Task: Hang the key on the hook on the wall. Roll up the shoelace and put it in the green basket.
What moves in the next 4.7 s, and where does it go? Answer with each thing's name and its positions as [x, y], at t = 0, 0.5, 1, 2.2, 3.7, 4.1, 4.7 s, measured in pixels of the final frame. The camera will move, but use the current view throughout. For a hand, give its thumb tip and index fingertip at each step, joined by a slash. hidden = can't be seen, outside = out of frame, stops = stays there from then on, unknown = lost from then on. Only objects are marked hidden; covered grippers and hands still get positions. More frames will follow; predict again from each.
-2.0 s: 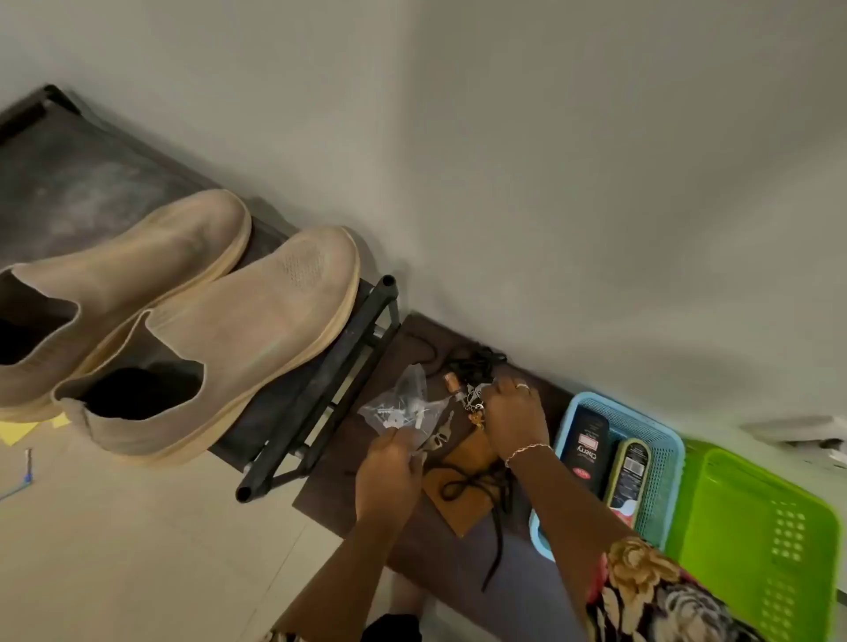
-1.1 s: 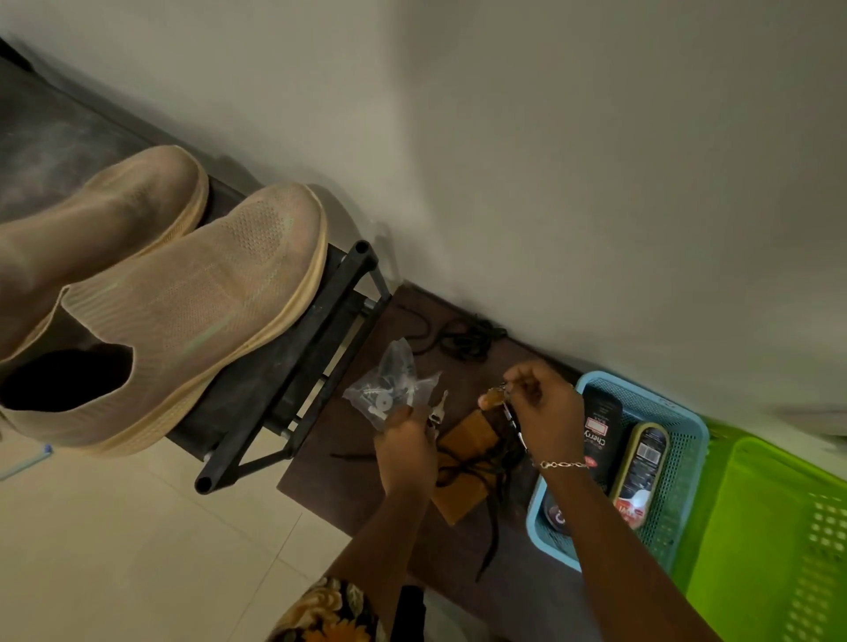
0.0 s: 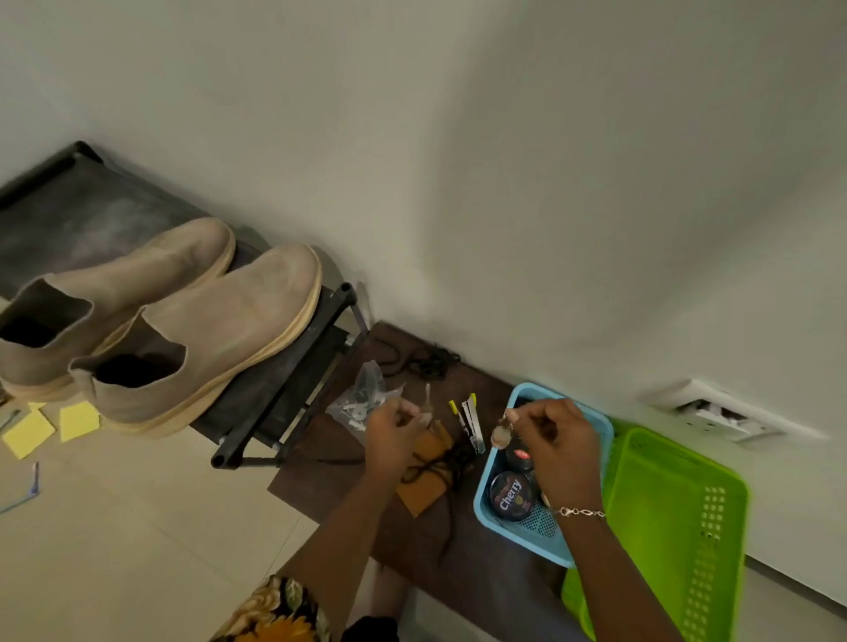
keys with orange charm: [503, 432] [732, 512] hidden hidden hidden hidden hidden
small keys on plain ring: [425, 402] [571, 386] hidden hidden hidden hidden hidden
left hand: [427, 416]/[421, 419] [581, 390]/[618, 379] unknown
right hand: [510, 411]/[515, 423] [764, 414]/[799, 471] unknown

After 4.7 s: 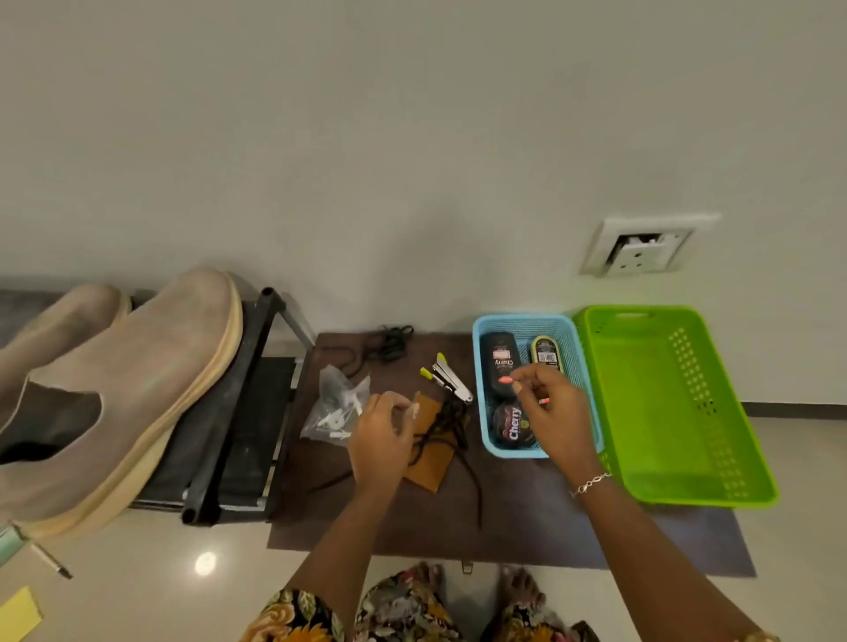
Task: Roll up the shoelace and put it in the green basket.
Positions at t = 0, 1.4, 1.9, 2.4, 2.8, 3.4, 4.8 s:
clear plastic bag of small parts: [336, 408] [357, 416] [379, 382] [533, 386] [527, 361] [644, 367] [646, 377]
yellow-tipped small tools: [447, 379] [427, 377] [462, 361] [647, 407] [607, 389] hidden [605, 375]
left hand: [411, 404]/[407, 413] [346, 393]/[358, 366] [348, 377]/[347, 357] [500, 372]/[502, 370] [505, 350]/[506, 350] [632, 356]/[644, 356] [395, 420]/[399, 403]
right hand: [517, 385]/[511, 378] [432, 368]/[437, 357] [460, 366]/[462, 337] [632, 387]/[656, 379] [602, 355]/[611, 356] [695, 389]/[701, 384] [501, 390]/[496, 385]

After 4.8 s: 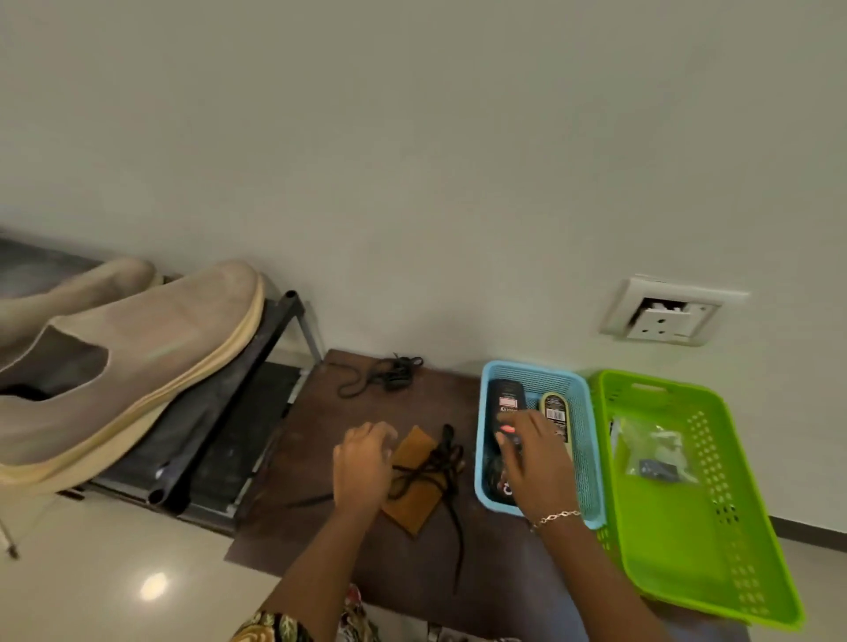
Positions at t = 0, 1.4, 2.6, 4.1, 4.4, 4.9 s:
black shoelace: [433, 471] outside outside outside outside [408, 595]
left hand: [387, 445]/[394, 429] [389, 577]/outside outside [346, 601]/outside [304, 545]/[326, 581] [210, 495]/[231, 503]

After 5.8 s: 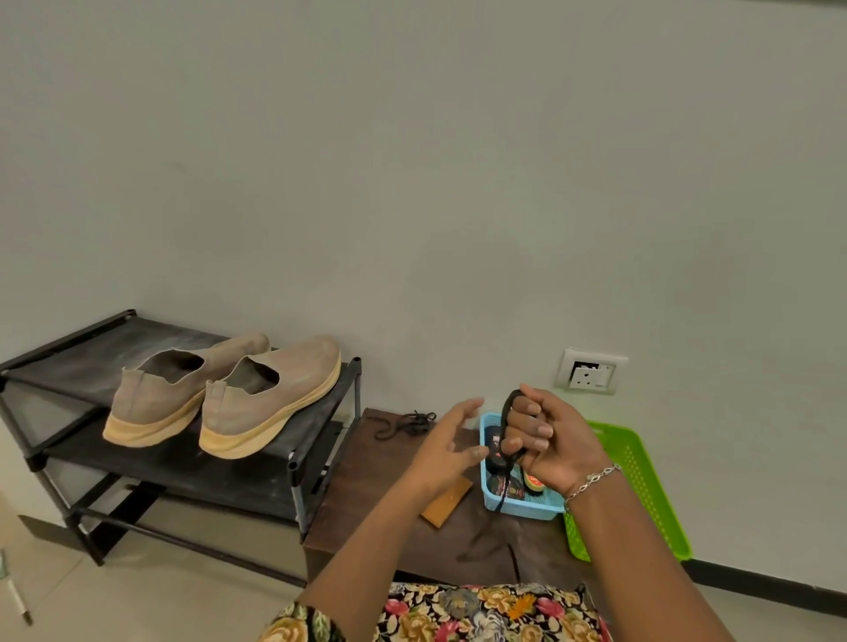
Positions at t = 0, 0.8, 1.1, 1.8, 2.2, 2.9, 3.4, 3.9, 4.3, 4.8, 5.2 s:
black shoelace: [507, 450] [484, 429] [487, 425] [492, 442] [507, 415] [491, 426] [506, 428] [513, 428] [492, 477] [487, 456] [495, 460]
left hand: [487, 447]/[489, 401] [408, 456]/[417, 431] [481, 415]/[499, 420] [480, 398]/[472, 424] [472, 421]/[468, 448] [413, 387]/[413, 416] [487, 444]/[480, 469] [474, 441]/[470, 467] [487, 444]/[482, 461] [481, 443]/[498, 451] [487, 449]/[504, 460]
right hand: [523, 396]/[534, 414] [517, 374]/[524, 398] [510, 374]/[509, 396] [486, 393]/[473, 455] [541, 374]/[511, 385] [500, 417]/[499, 450] [512, 395]/[483, 427] [568, 384]/[506, 403] [486, 421]/[465, 484] [493, 408]/[511, 452] [493, 417]/[502, 454]

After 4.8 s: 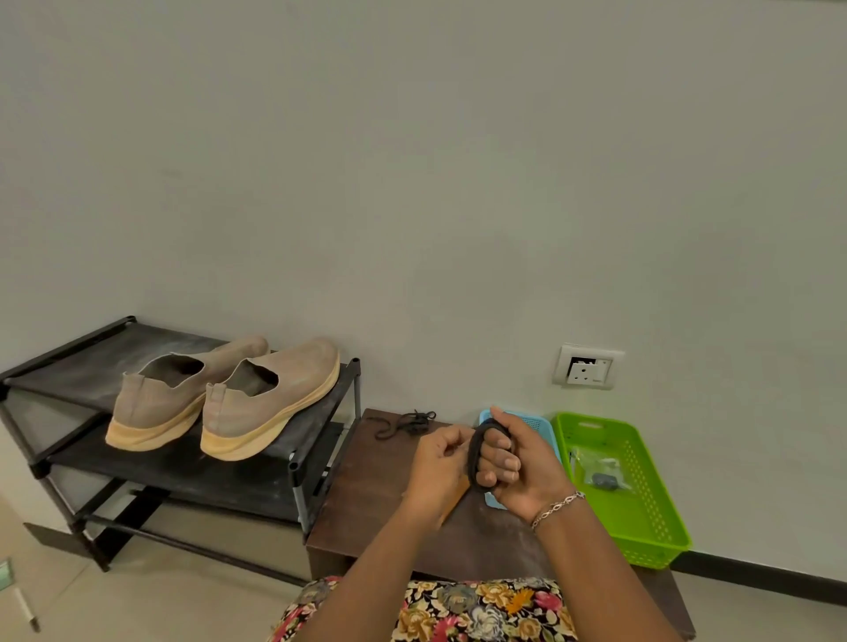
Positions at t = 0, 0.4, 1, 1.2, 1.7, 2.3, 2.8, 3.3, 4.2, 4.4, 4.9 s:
black shoelace: [483, 451] [491, 455] [475, 472] [473, 482] [486, 536] stops
black shoelace: [410, 422] [410, 422] [410, 422] [410, 422] [410, 422] [410, 422] [405, 419] [401, 425] [452, 432] [436, 408] [449, 421]
left hand: [477, 439]/[493, 446] [482, 445]/[500, 455] [456, 454]/[475, 464] [458, 464]/[473, 473] [461, 505]/[469, 507] [416, 484]/[424, 478] [396, 468]/[397, 462] [399, 464]/[395, 443] [435, 424]/[437, 437] [379, 389]/[398, 399] [447, 418]/[457, 426]
right hand: [488, 404]/[505, 446] [488, 413]/[497, 448] [474, 440]/[475, 465] [478, 477]/[468, 471] [495, 534]/[492, 527] [489, 515]/[496, 520] [423, 439]/[413, 434] [416, 435]/[412, 427] [441, 413]/[440, 426] [459, 417]/[454, 430] [450, 400]/[450, 422]

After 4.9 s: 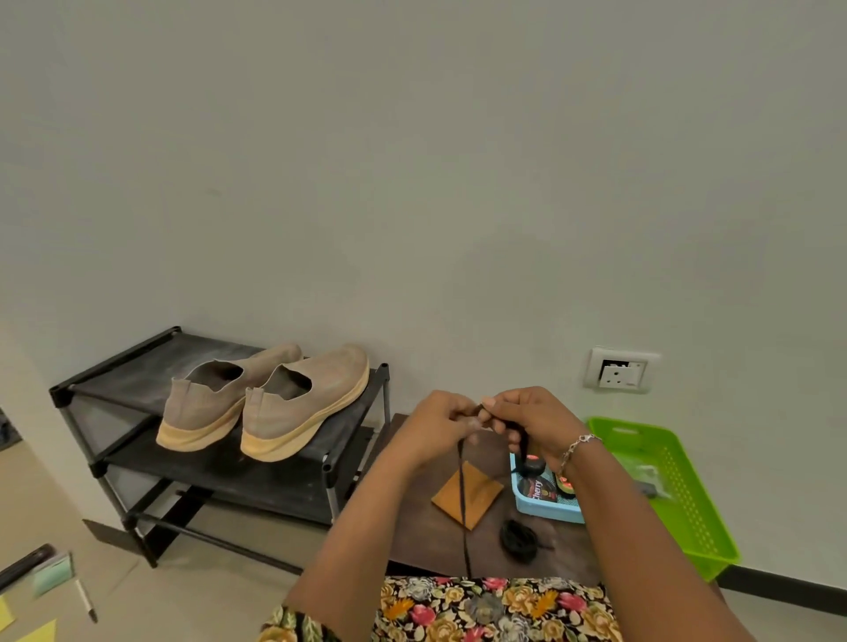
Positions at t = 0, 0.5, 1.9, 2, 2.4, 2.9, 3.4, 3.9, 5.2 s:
black shoelace: [479, 421] [498, 404] [485, 451] [485, 452] [492, 447] [488, 424] [501, 418] [482, 454] [517, 404]
left hand: [477, 419]/[487, 427] [470, 412]/[483, 383] [479, 418]/[478, 428] [481, 417]/[479, 426] [470, 421]/[477, 437] [481, 434]/[479, 454] [471, 442]/[475, 463] [471, 421]/[471, 445] [488, 437]/[481, 466]
right hand: [480, 400]/[480, 422] [496, 383]/[499, 403] [483, 423]/[477, 451] [484, 417]/[477, 456] [502, 414]/[496, 428] [489, 415]/[484, 438] [532, 384]/[526, 402] [471, 423]/[472, 471] [531, 382]/[510, 385]

